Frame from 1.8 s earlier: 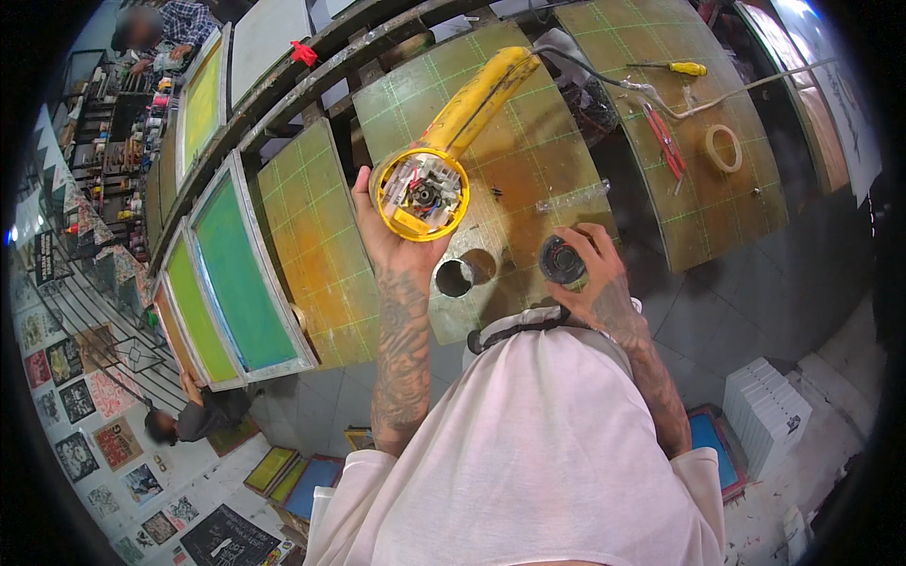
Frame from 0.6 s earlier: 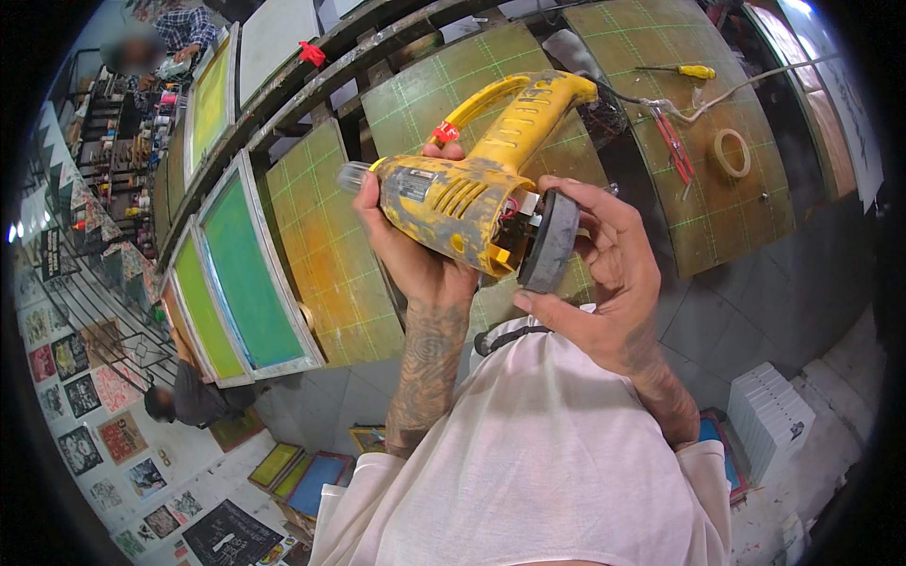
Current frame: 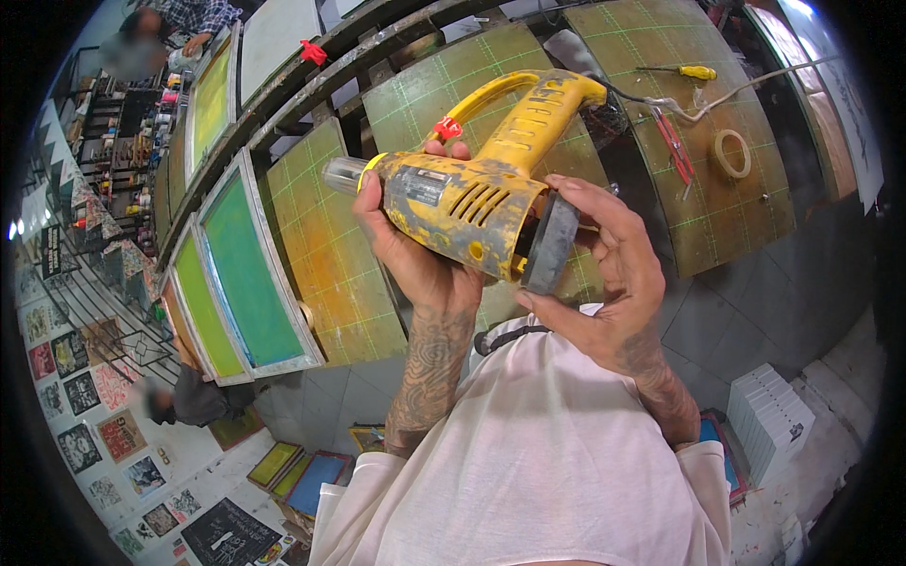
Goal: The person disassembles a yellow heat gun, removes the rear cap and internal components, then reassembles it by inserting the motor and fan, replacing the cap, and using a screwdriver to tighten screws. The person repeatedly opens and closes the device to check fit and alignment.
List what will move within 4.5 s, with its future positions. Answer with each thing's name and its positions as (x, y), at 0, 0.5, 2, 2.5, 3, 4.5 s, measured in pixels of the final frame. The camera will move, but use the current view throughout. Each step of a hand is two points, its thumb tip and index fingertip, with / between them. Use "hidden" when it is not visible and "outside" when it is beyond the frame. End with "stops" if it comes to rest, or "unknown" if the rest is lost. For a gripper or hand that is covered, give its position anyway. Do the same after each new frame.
yellow heat gun: (460, 204) (477, 211) (488, 215) (479, 222) (472, 220) (482, 217)
round black end cap: (551, 243) (609, 252) (600, 274) (590, 278) (572, 276) (584, 269)
left hand: (360, 180)/(429, 145) (346, 187)/(406, 146) (352, 185)/(430, 141) (356, 189)/(416, 145) (356, 192)/(426, 149) (357, 211)/(386, 135)
right hand: (529, 299)/(569, 184) (577, 333)/(620, 180) (560, 302)/(609, 253) (569, 303)/(596, 257) (540, 326)/(595, 235) (532, 325)/(594, 207)

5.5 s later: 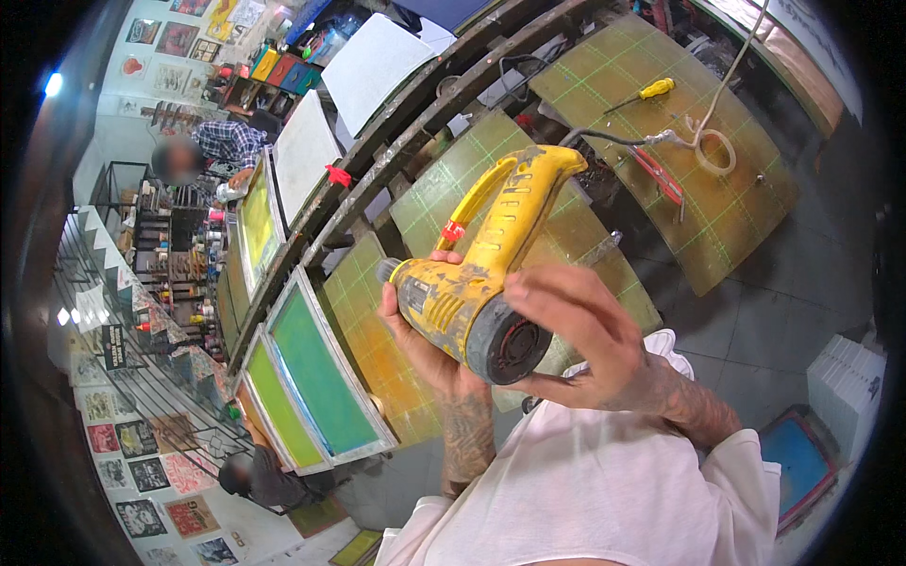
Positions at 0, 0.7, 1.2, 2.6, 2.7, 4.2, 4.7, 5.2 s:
yellow heat gun: (456, 300) (454, 300) (448, 294) (427, 308) (428, 310) (482, 277) (482, 273) (473, 272)
round black end cap: (510, 341) (504, 347) (526, 324) (532, 328) (533, 330) (509, 316) (597, 287) (588, 321)
left hand: (379, 289)/(433, 261) (384, 286)/(427, 263) (368, 286)/(407, 255) (350, 290)/(398, 262) (350, 291)/(399, 263) (420, 246)/(467, 237) (409, 239)/(467, 230) (403, 250)/(441, 240)
right hand: (516, 369)/(508, 300) (534, 357)/(499, 341) (518, 369)/(497, 350) (510, 344)/(486, 330) (510, 347)/(486, 332) (506, 364)/(483, 285) (608, 341)/(582, 223) (593, 338)/(577, 303)

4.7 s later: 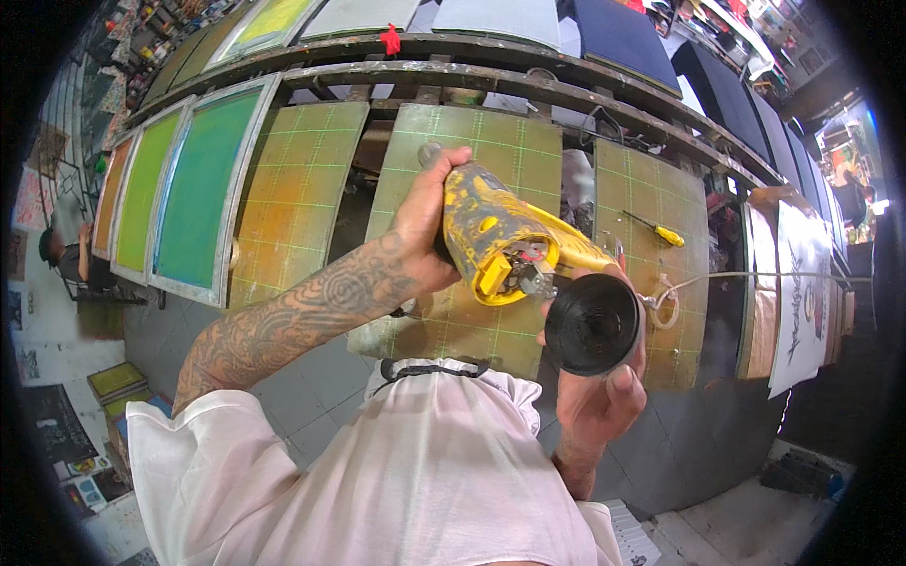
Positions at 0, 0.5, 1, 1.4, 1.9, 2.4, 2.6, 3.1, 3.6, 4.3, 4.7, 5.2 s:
yellow heat gun: (488, 231) (479, 222) (502, 245) (519, 238) (511, 297) (442, 316) (403, 315) (374, 315) (372, 330) (391, 322) stops
round black end cap: (593, 324) (485, 333) stops
small screw: hidden hidden hidden hidden hidden hidden hidden hidden (469, 257) (423, 287) (423, 290) (428, 292)
left hand: (463, 147)/(509, 188) (446, 150)/(477, 174) (464, 164)/(500, 187) (482, 177)/(542, 174) (500, 268)/(532, 234) (408, 320)/(480, 267) (353, 301)/(430, 254) (330, 295)/(398, 274) (334, 312)/(399, 278) (357, 296)/(428, 275) (356, 295)/(425, 277) (360, 293)/(427, 284)
right hand: (603, 371)/(615, 274) (478, 349)/(491, 313) (489, 281)/(528, 230) (520, 280)/(556, 250) (487, 326)/(530, 318) (574, 351)/(590, 329) (676, 335)/(682, 322) (501, 262)/(503, 254) (469, 258)/(473, 254) (434, 296)/(435, 285) (424, 311)/(426, 299) (433, 311)/(437, 299)

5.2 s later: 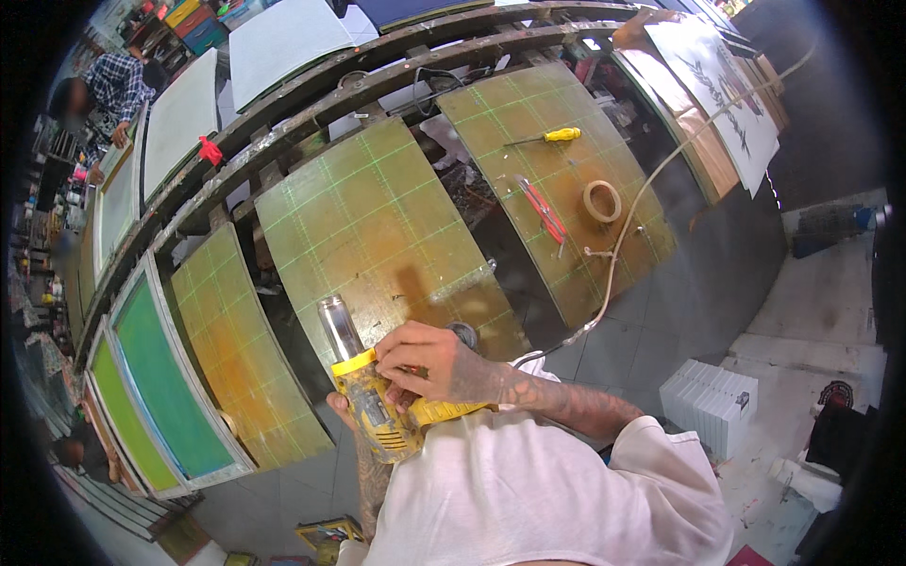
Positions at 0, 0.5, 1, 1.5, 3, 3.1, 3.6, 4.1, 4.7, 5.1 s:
yellow heat gun: (375, 408) (377, 401) (392, 357) (374, 384) (384, 403) (380, 402) (378, 396) (381, 390) stops
yellow-handled screwdriver: (553, 136) (553, 136) (553, 136) (575, 124) (416, 391) (422, 381) (460, 374) (468, 357) (444, 358) (465, 360)
left hand: (331, 400)/(374, 355) (331, 398)/(381, 337) (339, 352)/(408, 315) (325, 379)/(381, 326) (365, 414)/(397, 340) (364, 413)/(392, 338) (367, 402)/(391, 330) (371, 390)/(399, 328) (371, 381)/(393, 323) (396, 380)/(402, 335)
right hand: (392, 378)/(388, 367) (461, 217)/(459, 196) (535, 142)/(537, 108) (579, 136)/(581, 127) (492, 428)/(510, 374) (522, 388)/(525, 351) (520, 378)/(540, 330) (520, 334)/(541, 303) (507, 342)/(516, 312) (510, 346)/(513, 324)

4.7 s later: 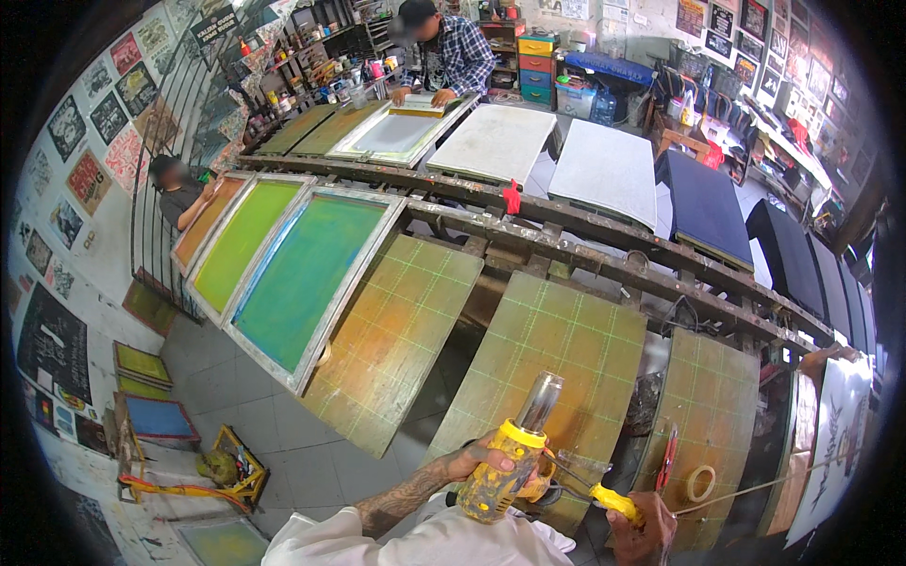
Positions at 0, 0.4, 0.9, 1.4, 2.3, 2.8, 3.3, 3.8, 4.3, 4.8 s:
yellow heat gun: (503, 471) (503, 474) (507, 484) (510, 483) (505, 474) (502, 472) (496, 491) (457, 475) (466, 479) (483, 483)
yellow-handled screwdriver: (602, 495) (598, 505) (591, 518) (597, 517) (585, 524) (588, 523) (594, 517) (586, 420) (577, 430) (577, 430)
small screw: hidden hidden hidden hidden hidden hidden hidden hidden (539, 429) (523, 447)
left hand: (509, 467)/(544, 446) (521, 480)/(541, 458) (530, 491)/(547, 470) (529, 491)/(546, 472) (525, 483)/(544, 459) (517, 481)/(534, 462) (509, 491)/(534, 472) (437, 438)/(485, 441) (451, 441)/(503, 446) (473, 442)/(516, 448)
right hand: (609, 514)/(629, 502) (601, 519)/(617, 508) (594, 527)/(605, 520) (598, 525)/(611, 515) (579, 528)/(590, 519) (588, 515)/(588, 516) (592, 526)/(586, 511) (581, 431)/(589, 421) (539, 434)/(543, 429) (529, 457)/(535, 449)

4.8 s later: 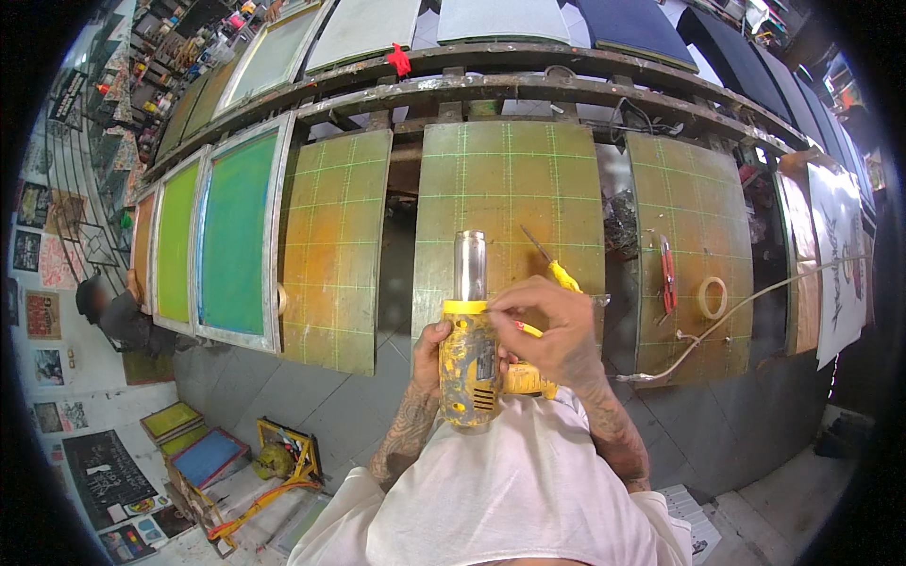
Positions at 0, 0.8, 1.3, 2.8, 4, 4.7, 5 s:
yellow heat gun: (469, 364) (483, 361) (495, 365) (480, 345) (499, 340) stops
yellow-handled screwdriver: (555, 267) (555, 267) (555, 267) (555, 267) (586, 345) (562, 368) (582, 349)
left hand: (437, 321)/(490, 311) (463, 311)/(499, 311) (486, 312)/(528, 321) (452, 302)/(502, 302) (459, 272)/(530, 274) (463, 286)/(530, 285) (465, 280)/(530, 278)
right hand: (500, 318)/(502, 306) (495, 329)/(491, 319) (504, 323)/(499, 314) (583, 266)/(593, 259) (636, 365)/(656, 337) (617, 414)/(660, 354) (611, 386)/(682, 314)

